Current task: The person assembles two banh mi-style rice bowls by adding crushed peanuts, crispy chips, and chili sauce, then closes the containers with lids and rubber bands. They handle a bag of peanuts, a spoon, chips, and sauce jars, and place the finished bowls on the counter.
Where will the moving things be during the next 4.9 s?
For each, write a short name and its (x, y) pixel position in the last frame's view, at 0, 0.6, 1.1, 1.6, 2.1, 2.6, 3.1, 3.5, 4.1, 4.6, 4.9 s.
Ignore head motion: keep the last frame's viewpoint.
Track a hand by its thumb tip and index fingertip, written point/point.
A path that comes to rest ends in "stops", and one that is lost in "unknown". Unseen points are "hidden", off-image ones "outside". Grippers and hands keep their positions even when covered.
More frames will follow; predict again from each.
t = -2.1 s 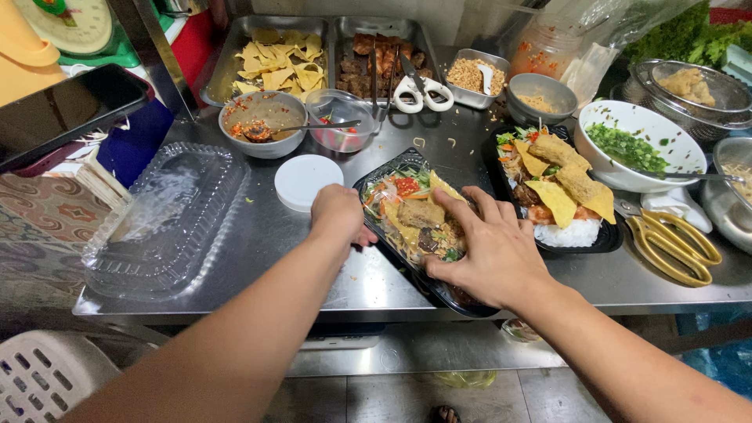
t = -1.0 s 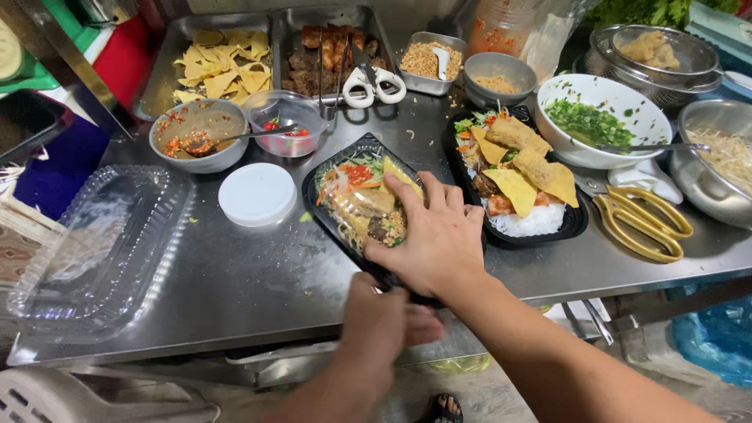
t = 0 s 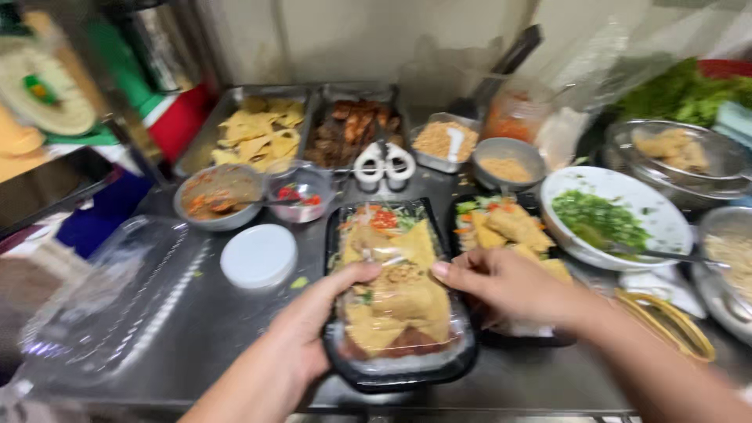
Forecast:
black food tray with clear lid and peanut topping: (394, 291) (435, 256) (429, 256) (354, 248) (360, 238) (352, 252) (322, 263) (368, 258) (364, 322) (331, 301) (314, 318)
yellow rubber band: hidden hidden hidden (426, 174) hidden hidden hidden hidden (344, 220) (356, 283) (321, 306)
left hand: (374, 268)/(394, 272) (385, 241)/(401, 253) (372, 236)/(391, 242) (313, 232)/(345, 233) (324, 226)/(355, 227) (324, 232)/(357, 234) (291, 244)/(327, 243) (332, 240)/(365, 240) (349, 294)/(372, 308) (314, 282)/(336, 294) (303, 300)/(318, 307)
right hand: (429, 267)/(443, 279) (688, 5)/(689, 2) outside (453, 165)/(441, 174) (376, 261)/(367, 265) (382, 268)/(370, 258) (389, 215)/(388, 228) (403, 245)/(382, 255) (363, 182)/(365, 208) (415, 260)/(410, 281) (429, 193)/(429, 193)

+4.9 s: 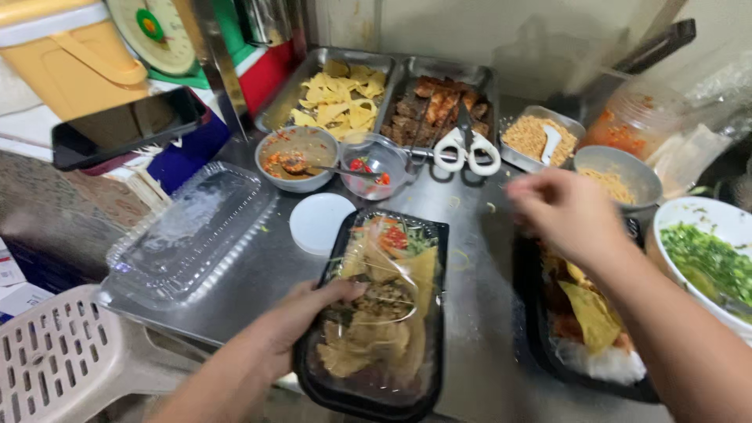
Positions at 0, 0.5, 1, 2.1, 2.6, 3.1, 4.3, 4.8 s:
black food tray with clear lid and peanut topping: (378, 313) (389, 333) stops
black food tray with noodles, chips and spring rolls: (587, 311) (587, 311) (587, 311) (587, 332) (589, 345) (605, 361) stops
clear plastic lid: (192, 229) (192, 229) (148, 217) (613, 279) (607, 325) (625, 307) (596, 306) (619, 293)
yellow rubber band: (385, 300) (444, 335) stops
left hand: (362, 285)/(372, 293) (266, 242)/(194, 188) (116, 284)/(119, 124) (508, 288)/(502, 296) (507, 299)/(497, 298) (503, 209)/(483, 211) (551, 249)/(563, 245) (531, 258)/(557, 233)
right hand: (514, 197)/(512, 197) (446, 197)/(450, 192) (364, 249)/(377, 101) (600, 315)/(684, 232) (575, 341)/(599, 263) (631, 323)/(667, 250) (600, 305)/(629, 253) (588, 279)/(613, 227)

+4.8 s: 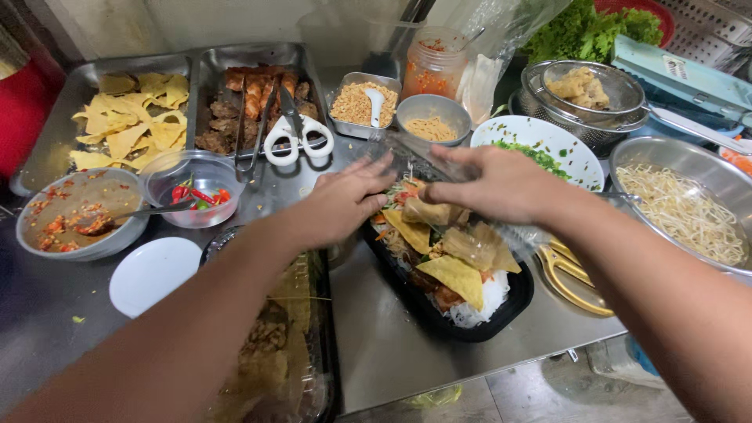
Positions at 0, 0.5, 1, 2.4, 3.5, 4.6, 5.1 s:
black food tray with noodles, chips and spring rolls: (447, 258) (447, 258) (447, 258) (427, 272) (419, 227) (353, 215) (155, 242)
clear plastic lid: (458, 200) (451, 191) (454, 240) (423, 265) (414, 218) (333, 208) (182, 225)
left hand: (386, 200)/(399, 171) (340, 175)/(353, 185) (343, 179)/(349, 178) (394, 195)/(386, 197) (414, 288)/(409, 287) (328, 198)/(337, 195) (134, 225)/(177, 208)
right hand: (425, 198)/(434, 150) (421, 194)/(420, 150) (436, 252)/(442, 189) (420, 315)/(425, 220) (394, 251)/(414, 180) (368, 229)/(385, 193) (331, 222)/(327, 219)

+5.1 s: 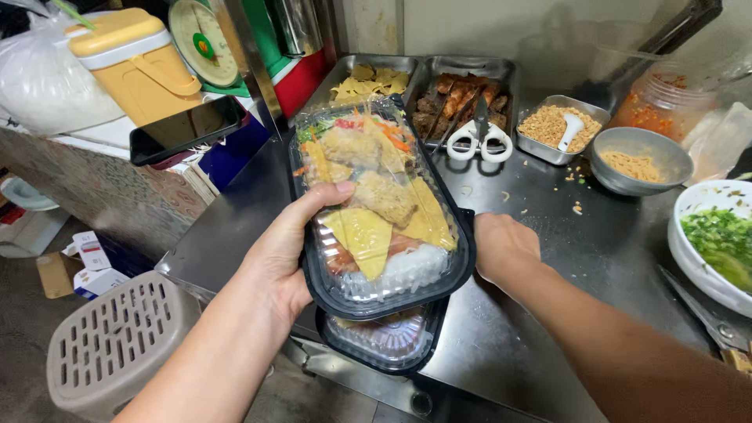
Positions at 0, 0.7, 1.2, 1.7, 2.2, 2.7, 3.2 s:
black food tray with noodles, chips and spring rolls: (376, 206) (572, 227) (550, 231) (529, 313) (566, 288) (578, 278) (580, 318)
clear plastic lid: (376, 199) (575, 218) (552, 222) (533, 307) (569, 282) (579, 270) (582, 310)
yellow rubber band: hidden hidden hidden (517, 224) (611, 185) (588, 245) (584, 290)
left hand: (349, 186)/(376, 184) (539, 198)/(563, 205) (520, 207)/(543, 215) (499, 266)/(516, 290) (520, 238)/(542, 260) (541, 245)/(550, 252) (554, 307)/(538, 300)
right hand: (487, 247)/(484, 242) (580, 220)/(554, 210) (580, 227)/(549, 231) (562, 187)/(541, 183) (665, 161)/(707, 197) (649, 286)/(658, 301) (629, 326)/(646, 334)

